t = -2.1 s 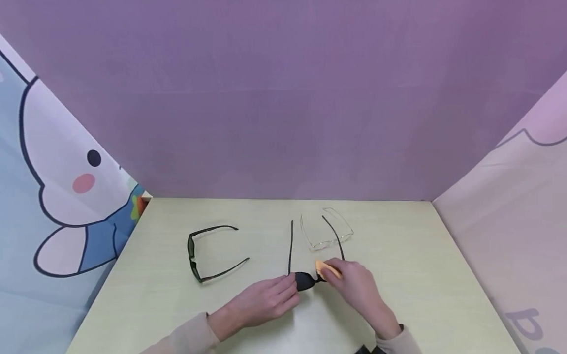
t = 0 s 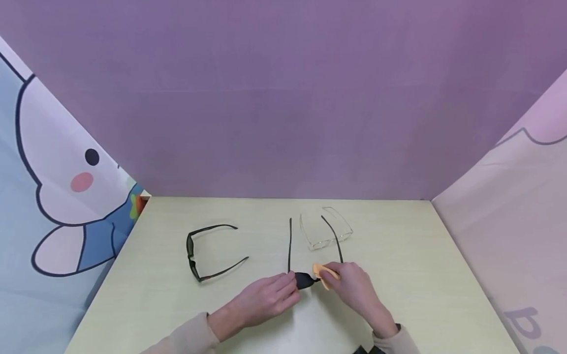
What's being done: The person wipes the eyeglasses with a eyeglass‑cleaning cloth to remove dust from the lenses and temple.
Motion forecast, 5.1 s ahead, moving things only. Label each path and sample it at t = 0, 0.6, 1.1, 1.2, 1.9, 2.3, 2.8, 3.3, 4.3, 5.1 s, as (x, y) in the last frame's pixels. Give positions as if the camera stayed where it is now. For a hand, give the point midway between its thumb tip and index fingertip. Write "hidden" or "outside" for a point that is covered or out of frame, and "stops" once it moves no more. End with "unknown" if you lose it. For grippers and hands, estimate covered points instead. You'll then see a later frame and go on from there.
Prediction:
black sunglasses with thin temples: (315, 278) (317, 278) (315, 277) (315, 277) (314, 276) (316, 279) (314, 277) (314, 276) (310, 258) (289, 228)
orange cleaning cloth: (323, 273) (324, 273) (323, 269) (320, 270) (327, 268) (322, 273) (322, 272) (328, 269) (344, 254) (335, 262)
left hand: (290, 291) (291, 292) (291, 292) (292, 292) (291, 292) (292, 292) (290, 291) (291, 290) (287, 275) (282, 259)
right hand: (320, 274) (320, 273) (318, 272) (317, 271) (323, 268) (318, 273) (319, 272) (324, 272) (340, 253) (330, 261)

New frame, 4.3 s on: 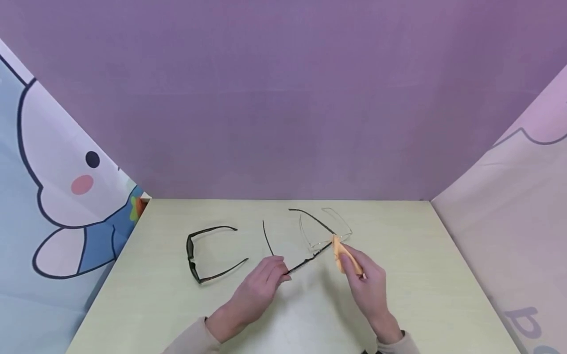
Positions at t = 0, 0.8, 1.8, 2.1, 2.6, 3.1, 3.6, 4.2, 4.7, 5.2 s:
black sunglasses with thin temples: (309, 259) (288, 229) (282, 231) (285, 232) (285, 236) (281, 238) (275, 237) (272, 233) (267, 229) (277, 233)
orange cleaning cloth: (344, 255) (334, 263) (314, 265) (313, 263) (309, 262) (311, 263) (330, 252) (325, 258) (317, 264) (308, 272)
left hand: (286, 275) (281, 260) (271, 256) (276, 258) (281, 260) (280, 260) (272, 259) (270, 259) (271, 263) (279, 270)
right hand: (339, 254) (330, 262) (317, 270) (314, 264) (310, 264) (312, 263) (325, 253) (317, 256) (311, 264) (300, 272)

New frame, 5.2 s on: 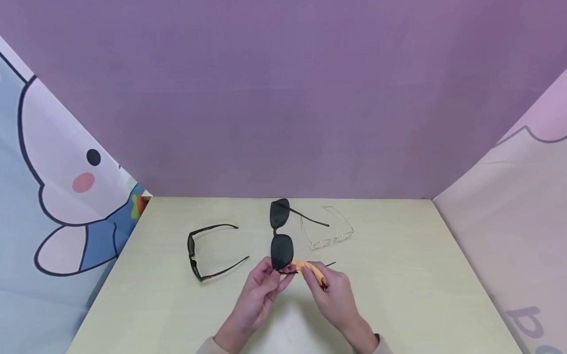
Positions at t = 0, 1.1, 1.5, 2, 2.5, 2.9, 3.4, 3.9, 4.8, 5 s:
black sunglasses with thin temples: (277, 232) (271, 234) (268, 237) (269, 238) (266, 239) (279, 248) (292, 267) (294, 272) (292, 272) (289, 268)
orange cleaning cloth: (309, 270) (311, 272) (321, 267) (316, 274) (344, 258) (342, 255) (316, 272) (312, 277) (312, 282) (313, 305)
left hand: (279, 269) (273, 269) (271, 270) (271, 271) (265, 276) (266, 282) (270, 293) (270, 298) (268, 296) (266, 294)
right hand: (301, 270) (306, 271) (314, 267) (312, 272) (338, 256) (335, 255) (307, 273) (306, 280) (307, 288) (310, 308)

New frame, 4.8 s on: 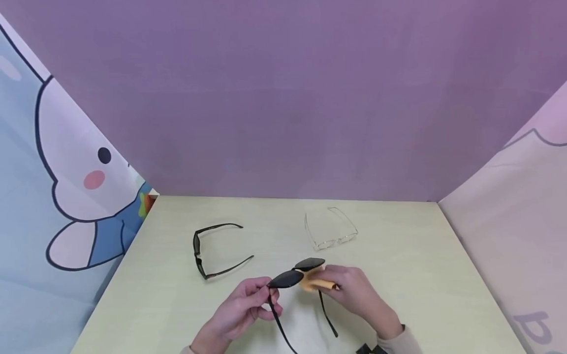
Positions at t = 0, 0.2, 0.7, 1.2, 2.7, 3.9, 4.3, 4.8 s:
black sunglasses with thin temples: (297, 270) (293, 267) (300, 271) (301, 272) (290, 263) (307, 285) (304, 281) (306, 279)
orange cleaning cloth: (315, 282) (317, 305) (317, 288) (318, 277) (348, 253) (331, 248) (335, 254) (337, 265)
left hand: (272, 294) (271, 292) (275, 293) (276, 296) (275, 304) (286, 320) (283, 317) (285, 316)
right hand: (311, 287) (314, 307) (313, 294) (314, 279) (344, 258) (324, 249) (323, 253) (320, 264)

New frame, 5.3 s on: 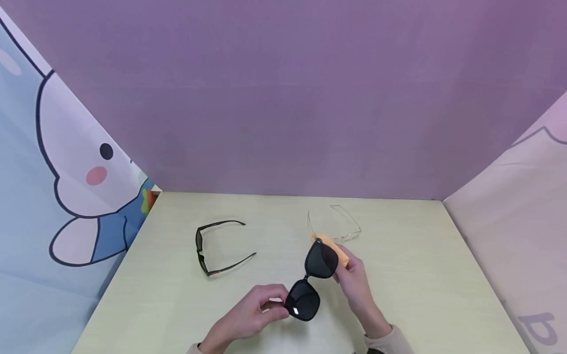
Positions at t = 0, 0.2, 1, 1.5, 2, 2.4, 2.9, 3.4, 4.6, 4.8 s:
black sunglasses with thin temples: (309, 278) (306, 277) (306, 276) (306, 276) (305, 269) (302, 252) (292, 236) stops
orange cleaning cloth: (334, 249) (337, 266) (338, 261) (336, 264) (337, 268) (339, 269) (344, 272) stops
left hand: (288, 315) (286, 315) (286, 313) (285, 313) (284, 306) (284, 285) (272, 255) (268, 253) (289, 243) (302, 244)
right hand: (323, 251) (321, 264) (321, 258) (319, 261) (325, 268) (333, 271) (337, 274) stops

